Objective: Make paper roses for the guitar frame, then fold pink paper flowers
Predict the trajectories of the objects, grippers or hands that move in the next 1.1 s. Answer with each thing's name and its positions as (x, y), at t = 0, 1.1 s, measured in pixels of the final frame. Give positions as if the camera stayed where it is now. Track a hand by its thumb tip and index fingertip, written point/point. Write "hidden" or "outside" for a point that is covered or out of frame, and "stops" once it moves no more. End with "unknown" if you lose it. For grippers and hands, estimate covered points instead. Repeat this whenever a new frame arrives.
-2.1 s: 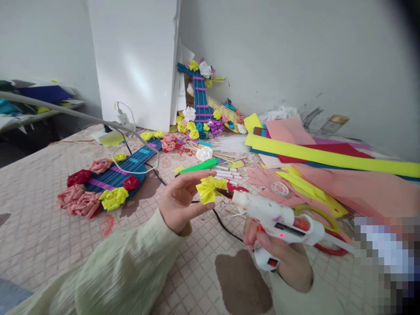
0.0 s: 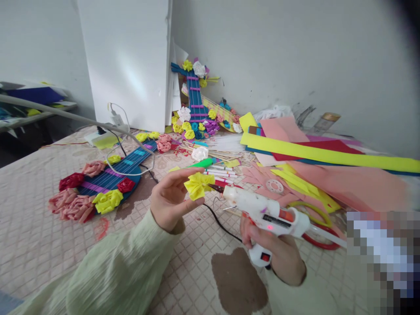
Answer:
yellow paper rose: (198, 186) (139, 153)
white hot glue gun: (262, 213) (310, 211)
left hand: (204, 201)/(195, 174) (144, 158)/(139, 154)
right hand: (249, 227)/(251, 245) (291, 214)/(281, 224)

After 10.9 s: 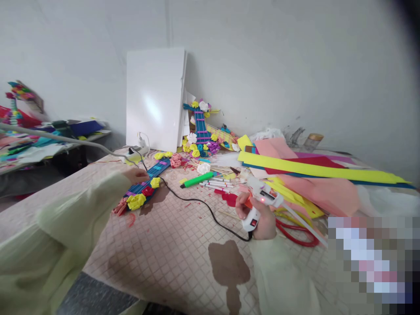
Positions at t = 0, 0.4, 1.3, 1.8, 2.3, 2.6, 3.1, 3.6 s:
white hot glue gun: (260, 196) (258, 197) (265, 196) (263, 189) (240, 195) (226, 198) (176, 174) (177, 175)
left hand: (153, 177)/(150, 180) (166, 231)/(148, 237) (201, 221)/(198, 225) (231, 213)/(231, 215) (224, 220)/(233, 206) (228, 217)/(221, 218) (182, 180)/(177, 185) (180, 181)/(174, 182)

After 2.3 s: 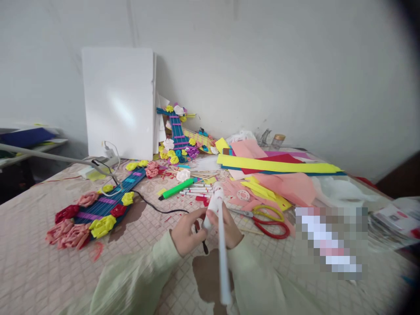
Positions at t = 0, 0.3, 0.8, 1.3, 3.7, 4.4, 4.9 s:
yellow paper rose: (128, 199) (128, 199) (128, 199) (128, 199) (128, 199) (121, 190) (115, 182)
white hot glue gun: (218, 205) (205, 211) (150, 189) stops
left hand: (206, 231)/(214, 214) (209, 228)/(203, 229) (159, 194)/(155, 199) (158, 194)/(151, 194) (74, 221)/(79, 224) unknown

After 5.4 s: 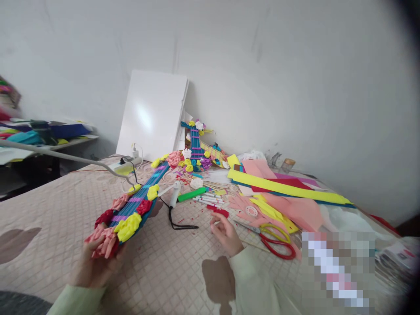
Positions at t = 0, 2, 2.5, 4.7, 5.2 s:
yellow paper rose: (153, 192) (251, 221) (265, 223) hidden (257, 239)
blue paper guitar with roses: (136, 200) (223, 211) (235, 216) hidden (221, 240)
left hand: (109, 240)/(107, 225) (197, 267)/(190, 248) (199, 285)/(203, 263) unknown
right hand: (212, 227)/(211, 215) (274, 263)/(246, 243) (262, 260)/(260, 236) unknown

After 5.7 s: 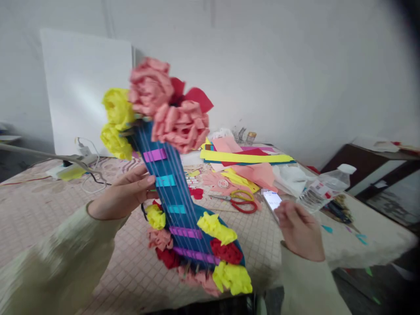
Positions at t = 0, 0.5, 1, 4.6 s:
yellow paper rose: (218, 211) (216, 218) (225, 228) (189, 138)
blue paper guitar with roses: (184, 215) (184, 214) (195, 227) (179, 136)
right hand: (286, 207)/(285, 206) (269, 216)/(258, 215) (219, 207)/(212, 197) (194, 210)/(189, 206)

